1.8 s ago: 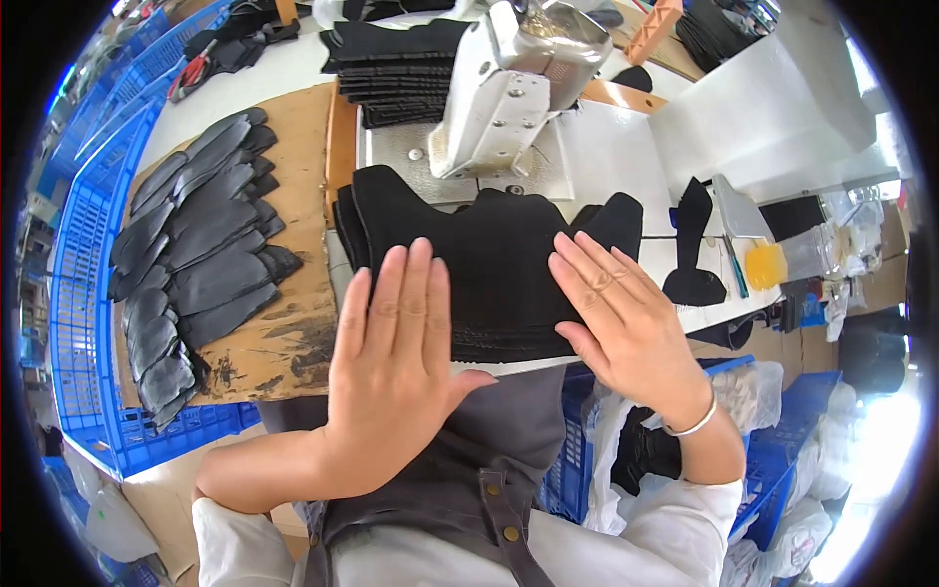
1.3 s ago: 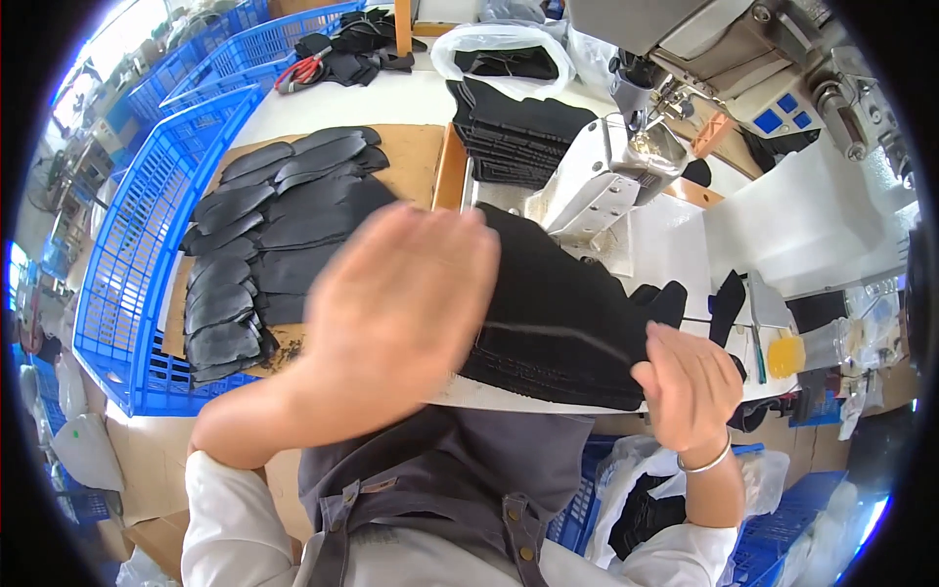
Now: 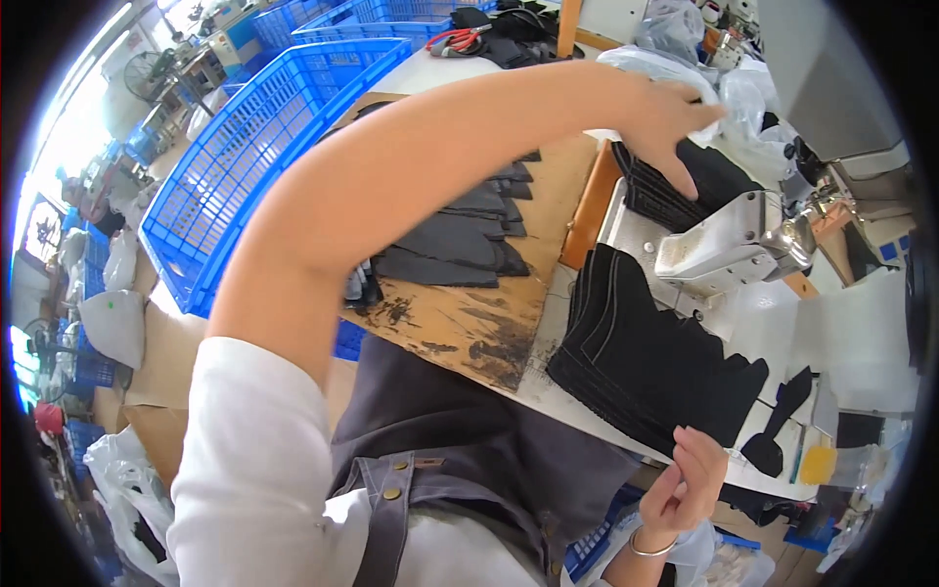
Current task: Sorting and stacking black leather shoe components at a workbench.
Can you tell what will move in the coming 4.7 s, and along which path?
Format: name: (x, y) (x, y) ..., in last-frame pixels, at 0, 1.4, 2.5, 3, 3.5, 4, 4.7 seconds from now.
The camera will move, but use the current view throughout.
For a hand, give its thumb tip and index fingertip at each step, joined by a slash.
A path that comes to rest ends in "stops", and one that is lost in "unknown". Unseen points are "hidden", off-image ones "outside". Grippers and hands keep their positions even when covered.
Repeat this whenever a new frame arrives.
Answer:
large black scalloped shoe panel: (668, 360) (668, 360) (668, 360) (668, 360) (668, 360) (668, 360) (692, 357)
small black curved leather piece: hidden (349, 282) (665, 408) (678, 391) stops
left hand: (690, 188)/(714, 114) (358, 302)/(353, 285) (638, 406)/(676, 322) (656, 388)/(625, 351) (655, 398)/(634, 353) (655, 399)/(634, 354) (652, 382)/(632, 354)
right hand: (674, 460)/(678, 449) (556, 458)/(559, 444) (623, 447)/(647, 416) (681, 410)/(697, 397) (683, 425)/(710, 406) stops

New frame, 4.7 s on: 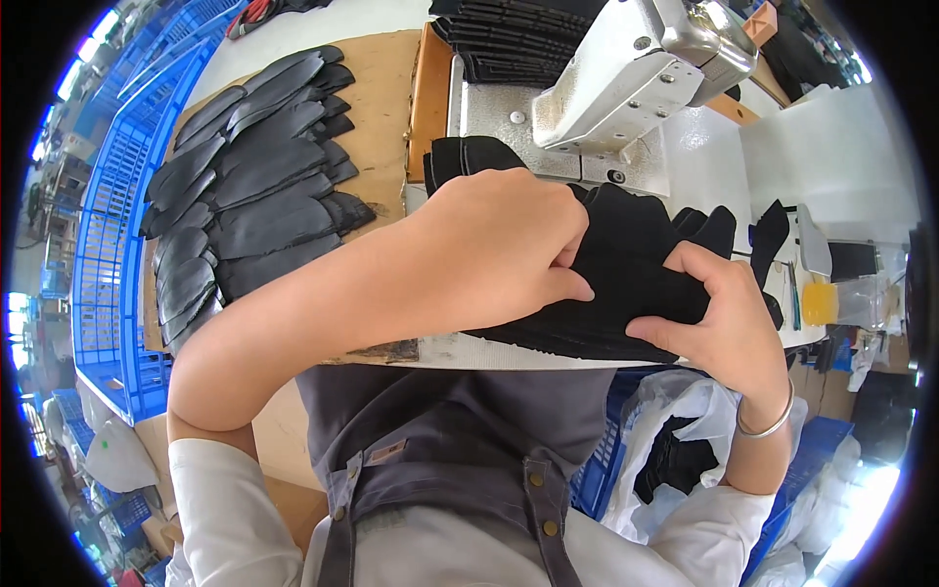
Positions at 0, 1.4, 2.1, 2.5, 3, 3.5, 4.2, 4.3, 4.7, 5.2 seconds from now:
large black scalloped shoe panel: (616, 247) (594, 241) (377, 76) (532, 23) outside stops
small black curved leather piece: hidden hidden hidden hidden (194, 279) (193, 283) (185, 278) (147, 296) (249, 396) (650, 319)
left hand: (576, 289)/(535, 263) (548, 360)/(635, 308) (196, 191)/(233, 51) (570, 55)/outside (214, 275)/(210, 260) (216, 287)/(216, 273) (162, 280)/(154, 267) (109, 309)/(102, 302) (208, 400)/(170, 337) (607, 304)/(654, 168)
right hand: (634, 330)/(668, 283) (674, 313)/(724, 326) (697, 365)/(733, 270) (619, 392)/(620, 347) (526, 421)/(518, 410) (529, 422)/(524, 408) (534, 422)/(528, 405) (534, 421)/(526, 406) (455, 468)/(510, 316) (651, 340)/(655, 291)

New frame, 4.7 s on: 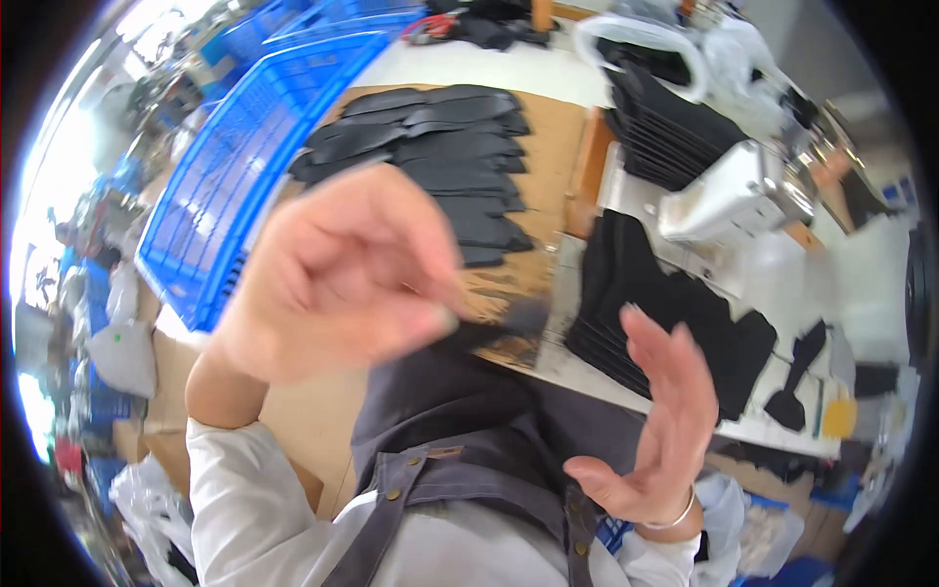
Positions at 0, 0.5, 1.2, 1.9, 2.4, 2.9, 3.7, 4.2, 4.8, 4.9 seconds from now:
large black scalloped shoe panel: (682, 320) (682, 320) (682, 320) (682, 320) (680, 321) (681, 325) (675, 322) (675, 322) (698, 336) (673, 300)
small black curved leather piece: (491, 326) (714, 367) (693, 354) (692, 356) (683, 349) (682, 350) (682, 356) (686, 358) hidden hidden
left hand: (427, 323)/(423, 260) (693, 346)/(738, 263) (665, 362)/(659, 313) (666, 364)/(664, 317) (649, 334)/(627, 307) (641, 332)/(642, 314) (603, 393)/(667, 371) (620, 399)/(685, 361) (638, 364)/(676, 295) (603, 317)/(654, 262)
right hand: (560, 448)/(654, 327) (710, 385)/(719, 351) (688, 383)/(709, 363) (683, 388)/(712, 363) (679, 385)/(712, 358) (679, 385)/(711, 356) (715, 376)/(727, 383) (716, 386)/(745, 363) (727, 393)/(750, 358) (724, 397)/(747, 360)

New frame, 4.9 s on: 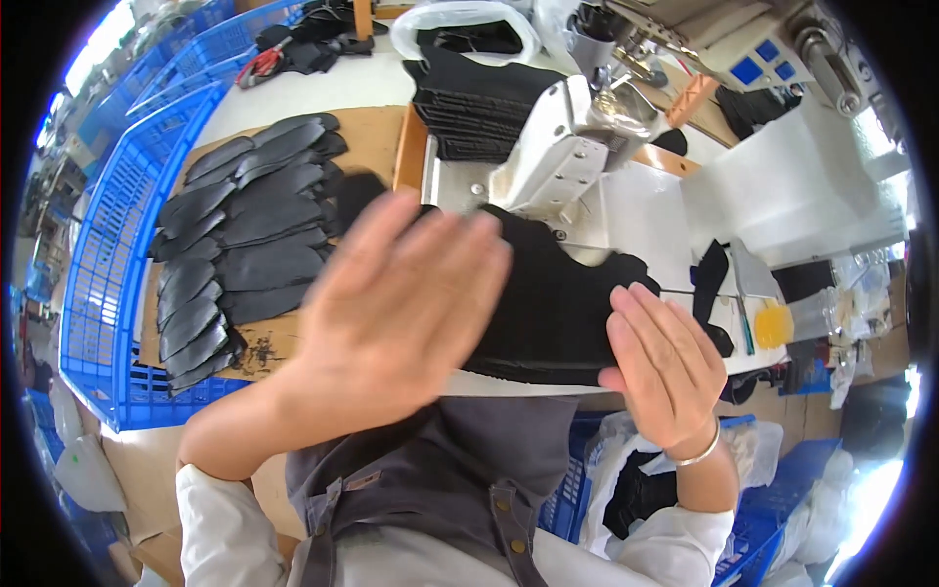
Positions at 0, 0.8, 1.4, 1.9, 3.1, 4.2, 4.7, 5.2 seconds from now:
large black scalloped shoe panel: (506, 279) (499, 76) stops
bunch of black curved leather pieces: hidden hidden (209, 302) (163, 318) (164, 305) (275, 240) (318, 253) (318, 253)
small black curved leather piece: hidden hidden hidden hidden hidden hidden (346, 318) (108, 250)
left hand: (428, 317)/(466, 247) (355, 140)/(345, 112) (236, 322)/(204, 304) (136, 303)/(141, 315) (138, 302)/(141, 312) (278, 254)/(264, 252) (347, 298)/(340, 290) (97, 261)/(98, 259)
right hand: (602, 366)/(620, 320) (545, 431)/(534, 421) (512, 427)/(486, 415) (510, 422)/(488, 412) (243, 330)/(232, 289) (319, 447)/(281, 416) (368, 363)/(359, 308) (355, 356)/(356, 313)

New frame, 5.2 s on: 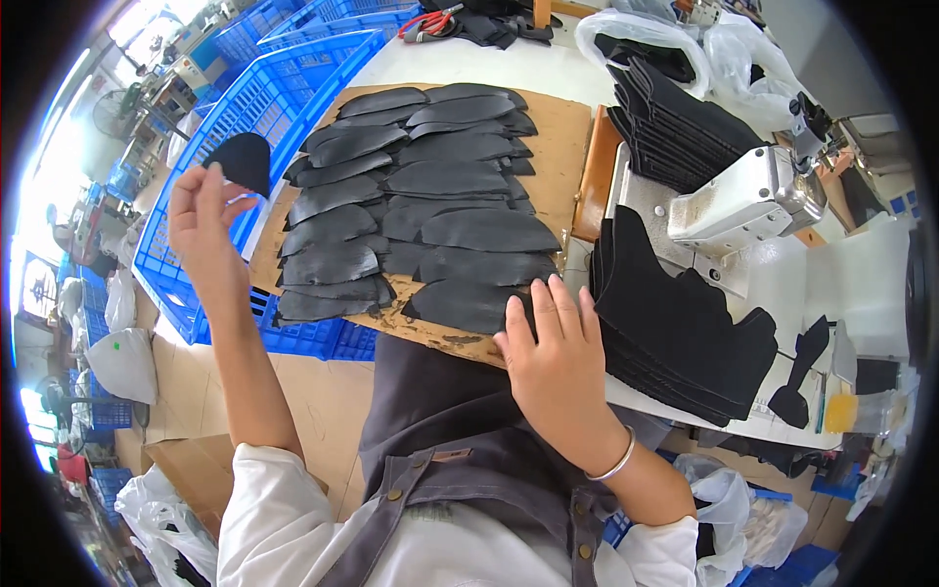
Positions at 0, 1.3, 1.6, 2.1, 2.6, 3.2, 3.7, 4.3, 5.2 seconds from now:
large black scalloped shoe panel: (685, 323) (685, 323) (685, 323) (685, 323) (678, 327) (662, 316) (680, 322) (680, 322) (583, 8)
small black curved leather piece: (239, 161) (689, 348) (687, 348) (690, 353) (679, 350) (666, 342) (686, 359) (692, 359) hidden
left hand: (223, 170)/(223, 169) (673, 353)/(644, 313) (668, 351)/(645, 307) (665, 353)/(649, 310) (646, 327)/(624, 298) (611, 327)/(627, 289) (616, 414)/(678, 348) (623, 418)/(678, 364) (496, 53)/(534, 10)
right hand: (500, 340)/(517, 299) (690, 370)/(703, 358) (687, 372)/(703, 362) (683, 374)/(707, 358) (680, 373)/(717, 363) (680, 376)/(715, 361) (714, 368)/(727, 381) (717, 380)/(737, 369) (714, 396)/(730, 365)

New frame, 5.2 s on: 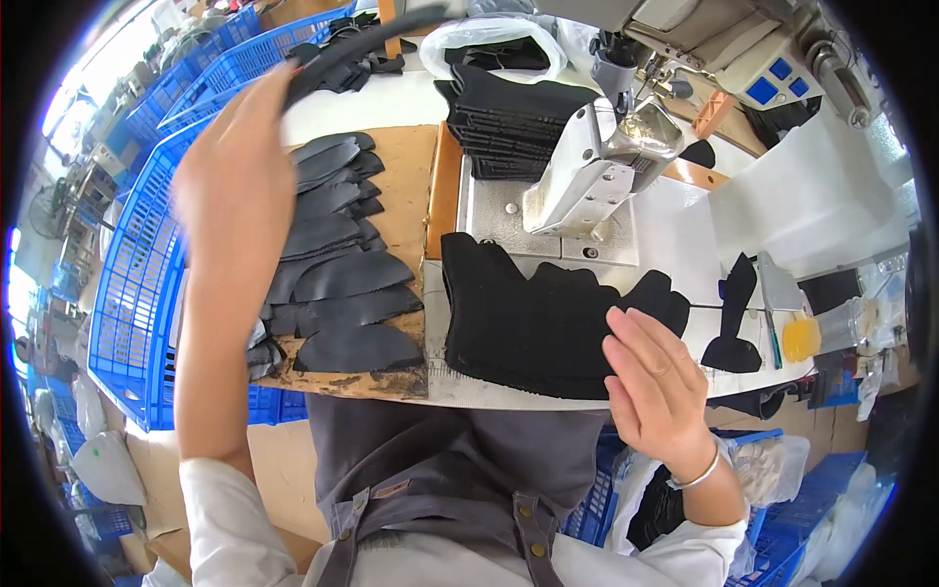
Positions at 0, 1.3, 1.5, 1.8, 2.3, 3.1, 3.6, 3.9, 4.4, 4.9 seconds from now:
large black scalloped shoe panel: (359, 44) (502, 102) (502, 102) (502, 102) hidden hidden hidden hidden hidden hidden
small black curved leather piece: (357, 349) (148, 326) (256, 342) (489, 352) (577, 337) (576, 339) (565, 340) (558, 340) (578, 340) (586, 345)
left hand: (283, 124)/(305, 70) (134, 340)/(129, 330) (244, 356)/(214, 323) (468, 368)/(453, 281) (559, 349)/(504, 330) (557, 359)/(520, 323) (528, 341)/(494, 319) (522, 337)/(490, 315) (515, 375)/(546, 318) (511, 414)/(567, 362)
right hand: (609, 375)/(609, 342) (415, 328)/(395, 290) (424, 337)/(400, 283) (498, 406)/(505, 374) (584, 365)/(601, 356) (581, 365)/(599, 337) (574, 370)/(606, 335) (569, 371)/(605, 337) (572, 367)/(609, 331) (618, 347)/(635, 349)

